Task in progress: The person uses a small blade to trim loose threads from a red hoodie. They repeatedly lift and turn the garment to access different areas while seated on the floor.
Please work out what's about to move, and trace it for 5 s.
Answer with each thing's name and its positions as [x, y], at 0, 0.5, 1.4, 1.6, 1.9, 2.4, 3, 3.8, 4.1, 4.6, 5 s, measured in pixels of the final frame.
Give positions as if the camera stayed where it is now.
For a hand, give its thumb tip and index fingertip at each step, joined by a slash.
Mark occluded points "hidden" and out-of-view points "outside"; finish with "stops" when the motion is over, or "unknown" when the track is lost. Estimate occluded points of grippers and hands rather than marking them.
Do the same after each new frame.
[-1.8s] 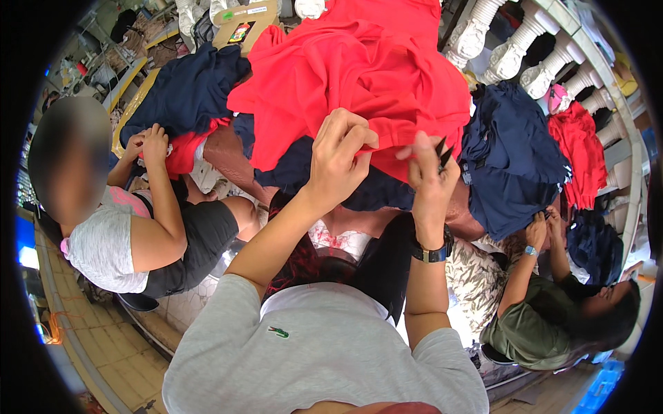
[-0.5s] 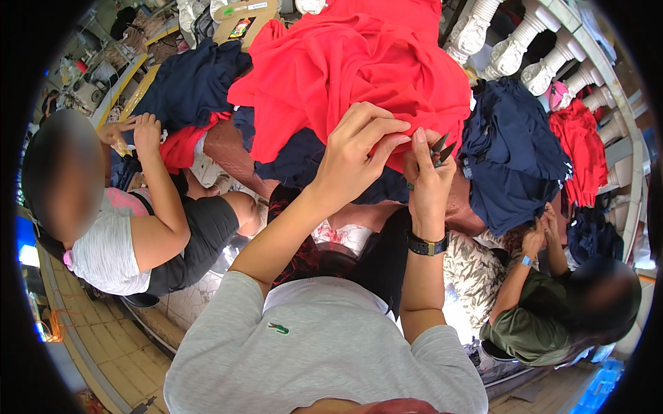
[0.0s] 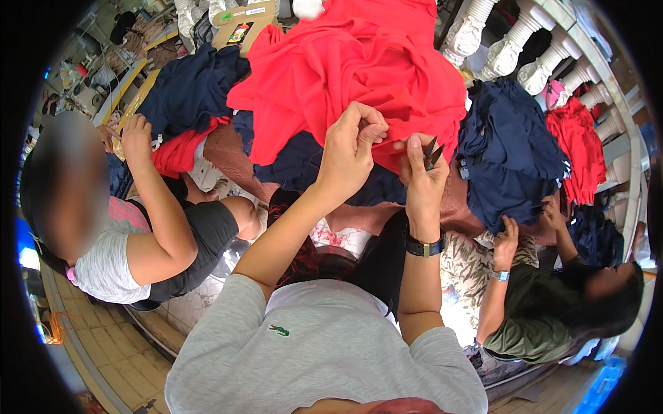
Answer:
small thread snips: [429, 157] [388, 164] [409, 153] [424, 135] [425, 118] [425, 128] [416, 130] [582, 241] [592, 246] [608, 255] [598, 253]
left hand: [382, 124]/[376, 125] [379, 129]/[371, 124] [363, 140]/[365, 136] [355, 99]/[355, 93] [390, 117]/[382, 103] [381, 105]/[380, 95] [376, 103]/[377, 106] unknown
right hand: [414, 138]/[406, 143] [395, 150]/[376, 165] [403, 148]/[395, 125] [396, 125]/[391, 112] [398, 112]/[395, 105] [400, 119]/[395, 116] [393, 120]/[392, 120] [583, 210]/[586, 167] unknown

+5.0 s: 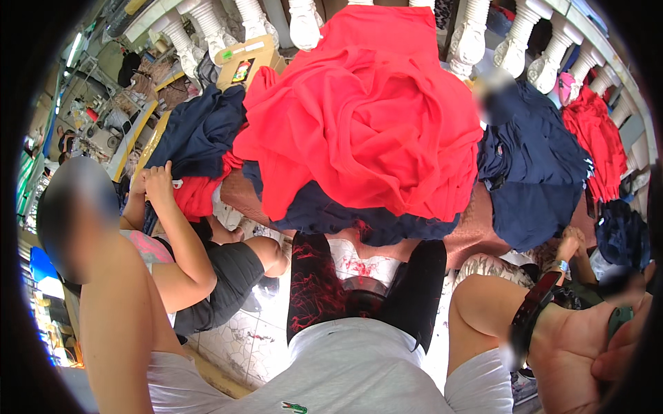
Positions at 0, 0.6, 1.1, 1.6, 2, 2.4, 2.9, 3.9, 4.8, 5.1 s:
red hoodie: [363, 132] [363, 132] [363, 132] [347, 129] [346, 127] [345, 128] stops
small thread snips: [620, 320] [615, 318] [524, 260] [440, 208] [427, 191] [438, 187] [442, 179] [422, 172] [425, 174] [438, 174]
left hand: [115, 201]/[110, 183] [160, 174]/[159, 164] [173, 183]/[173, 179] [408, 218]/[394, 191] [397, 158]/[394, 159] [388, 160]/[390, 151] [383, 159]/[396, 155] [391, 144]/[391, 146] stops

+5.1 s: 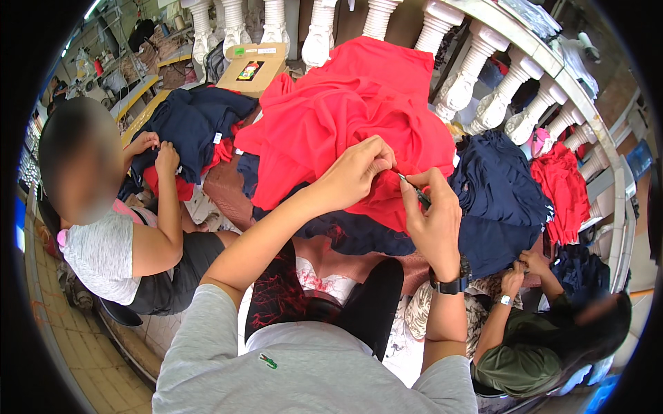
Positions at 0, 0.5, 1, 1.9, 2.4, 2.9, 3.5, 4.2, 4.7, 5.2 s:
small thread snips: [417, 191] [422, 196] [422, 208] [408, 204] [441, 200] [413, 170] [425, 182] [441, 183] [477, 177] [459, 196]
left hand: [383, 166]/[383, 164] [381, 167]/[377, 175] [375, 171]/[380, 174] [378, 180]/[379, 181] [373, 170]/[374, 175] [379, 159]/[378, 155] [356, 169]/[359, 167] [332, 100]/[328, 92] [297, 116]/[292, 98] [286, 192]/[287, 182]
right hand: [401, 186]/[413, 180] [409, 180]/[413, 174] [407, 200]/[414, 188] [396, 200]/[401, 198] [408, 188]/[415, 175] [396, 172]/[390, 158] [407, 170]/[419, 173] [417, 167]/[418, 167] [471, 158]/[465, 159] [442, 185]/[443, 181]

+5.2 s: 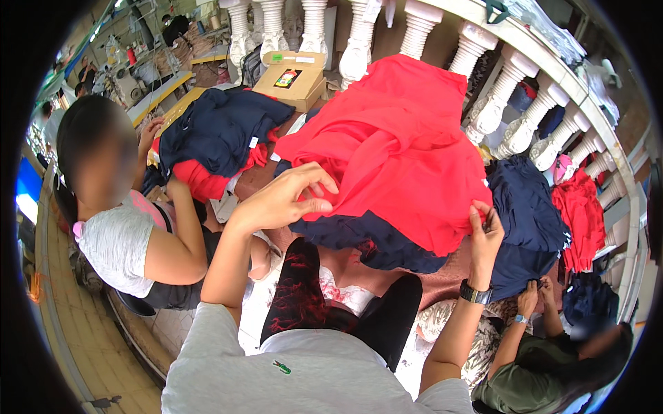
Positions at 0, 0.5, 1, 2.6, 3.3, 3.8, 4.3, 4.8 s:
red hoodie: [388, 168] [381, 171] [380, 170] [434, 137] [395, 160] [399, 160] [393, 166] [387, 158]
small thread snips: [487, 221] [485, 239] [482, 239] hidden [487, 231] [468, 216] [446, 231] [435, 232]
left hand: [329, 205]/[330, 195] [296, 162]/[300, 155] [288, 158]/[286, 131] unknown
right hand: [472, 210]/[473, 206] [468, 229]/[473, 220] [462, 228]/[470, 219] unknown

